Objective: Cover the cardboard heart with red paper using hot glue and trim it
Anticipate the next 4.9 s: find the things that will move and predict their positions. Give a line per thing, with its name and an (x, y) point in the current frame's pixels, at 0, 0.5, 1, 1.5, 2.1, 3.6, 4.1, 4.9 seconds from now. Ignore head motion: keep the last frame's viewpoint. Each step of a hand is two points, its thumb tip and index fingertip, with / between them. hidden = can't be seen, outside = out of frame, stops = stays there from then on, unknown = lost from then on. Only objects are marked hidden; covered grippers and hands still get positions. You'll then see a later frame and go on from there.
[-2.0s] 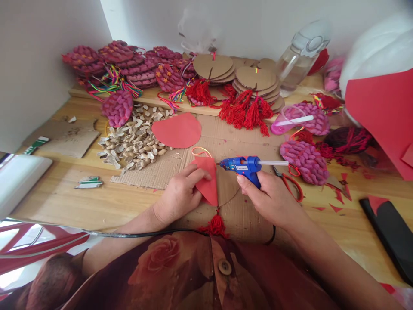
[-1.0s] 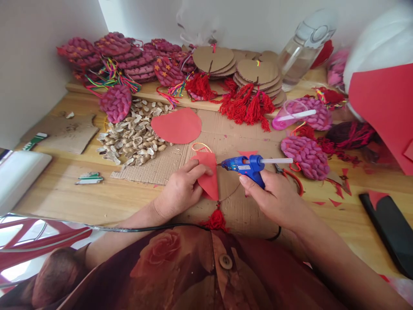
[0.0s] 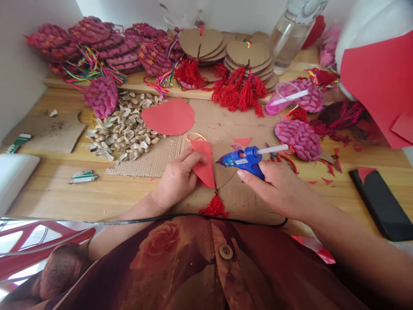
blue hot glue gun: (245, 159) (247, 169) (250, 181) (238, 176) (322, 152) (252, 136) (247, 138) (248, 139)
red paper-covered cardboard heart with tassel: (208, 166) (209, 166) (210, 166) (210, 166) (217, 165) (215, 167) stops
left hand: (191, 167)/(206, 165) (193, 167)/(208, 165) (194, 168)/(207, 164) (195, 169)/(209, 163) (209, 173)/(212, 142) (222, 179)/(220, 153) (219, 179)/(221, 162) (222, 208)/(225, 187)
right hand: (238, 171)/(260, 185) (241, 182)/(263, 197) (244, 196)/(264, 212) (236, 188)/(258, 197) (318, 155)/(297, 168) (257, 135)/(239, 144) (251, 138)/(235, 139) (253, 138)/(237, 143)

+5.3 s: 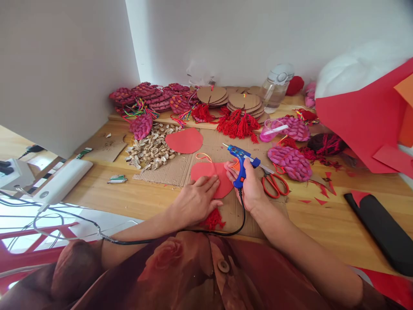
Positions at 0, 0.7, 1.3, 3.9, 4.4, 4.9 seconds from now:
blue hot glue gun: (241, 158) (241, 157) (241, 156) (208, 139) (203, 136) (190, 144)
clear water bottle with grey lid: (277, 88) (277, 88) (277, 88) outside outside hidden
left hand: (222, 201)/(220, 183) (222, 186)/(222, 168) (219, 189)/(219, 171) (215, 156)/(217, 156) (211, 150)/(215, 153) (199, 162)/(202, 163)

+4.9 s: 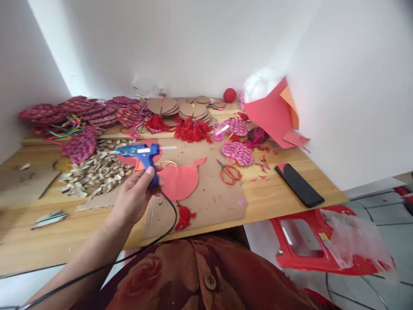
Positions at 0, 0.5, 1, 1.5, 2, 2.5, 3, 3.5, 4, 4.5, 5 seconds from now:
blue hot glue gun: (143, 153) (192, 166) (213, 145) (203, 145) (204, 148) (199, 154) (200, 152) (202, 153) (198, 153) (199, 154) (202, 153)
left hand: (155, 168)/(161, 170) (201, 197)/(197, 201) (183, 197)/(186, 178) (186, 188)/(186, 175) (180, 188)/(181, 174) (185, 190)/(190, 177) (188, 186)/(194, 174) (177, 192)/(183, 177) (190, 187)/(194, 173) (155, 188)/(151, 174) (154, 185)/(147, 169)

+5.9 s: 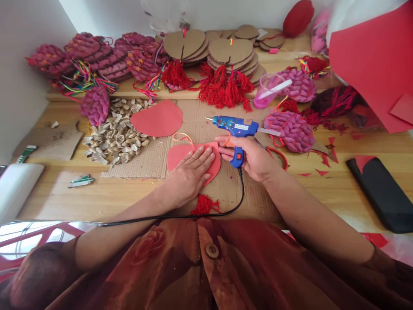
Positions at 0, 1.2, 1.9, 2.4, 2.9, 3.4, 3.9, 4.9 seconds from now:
blue hot glue gun: (238, 129) (242, 127) (244, 127) (239, 129) (232, 132) (229, 133) (228, 132) (225, 142)
left hand: (208, 175)/(215, 156) (207, 151)/(214, 131) (210, 146)/(212, 148) (192, 147)/(196, 139) (190, 185)/(199, 166) (196, 178)/(202, 161) (218, 174)/(216, 156) (206, 191)/(203, 170)
right hand: (227, 138)/(219, 138) (230, 135)/(220, 138) (234, 134)/(222, 136) (230, 138)/(219, 141) (223, 141)/(214, 143) (220, 141)/(211, 142) (219, 142)/(210, 143) (215, 152)/(208, 150)

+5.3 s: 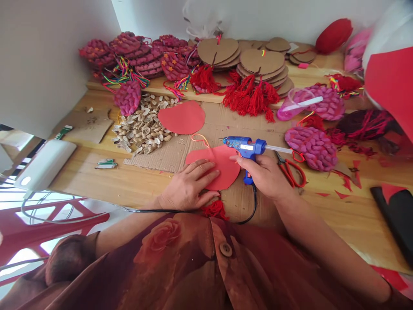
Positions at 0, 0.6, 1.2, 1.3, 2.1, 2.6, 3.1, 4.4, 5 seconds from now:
blue hot glue gun: (247, 149) (263, 142) (308, 141) (291, 148) (248, 149) (247, 149) (249, 153) (253, 175) (249, 178)
left hand: (217, 193)/(220, 172) (214, 168)/(229, 157) (207, 164)/(215, 166) (206, 165)/(214, 167) (204, 168)/(212, 166) (204, 168)/(213, 165) (203, 167)/(213, 164) (205, 166)/(214, 163) (209, 168)/(218, 160)
right hand: (236, 158)/(231, 162) (252, 150)/(242, 149) (287, 153)/(275, 154) (279, 154)/(268, 160) (241, 155)/(246, 171) (240, 157)/(253, 173) (242, 162)/(255, 177) (248, 188)/(271, 202) (246, 189)/(267, 200)

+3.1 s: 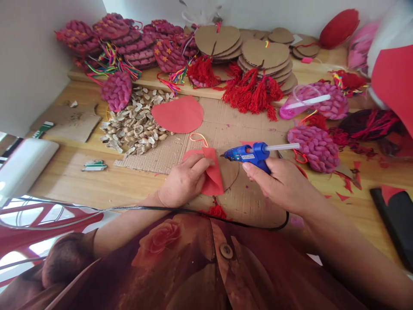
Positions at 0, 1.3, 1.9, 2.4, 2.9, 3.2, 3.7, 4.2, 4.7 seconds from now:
blue hot glue gun: (252, 155) (256, 180) (252, 183) (315, 157) (285, 157) (280, 156) (272, 154) stops
left hand: (202, 169)/(212, 166) (204, 168)/(214, 165) (208, 170)/(218, 161) (213, 169)/(221, 144) (221, 172)/(220, 154) (222, 175)/(222, 155) (229, 179)/(234, 160) (238, 194)/(248, 164) (231, 198)/(242, 177)
right hand: (245, 164)/(258, 180) (252, 194)/(275, 209) (249, 196)/(271, 206) (306, 163)/(282, 174) (286, 157)/(262, 166) (278, 157)/(259, 162) (274, 152)/(256, 160) (270, 153)/(257, 156) (275, 150)/(258, 160)

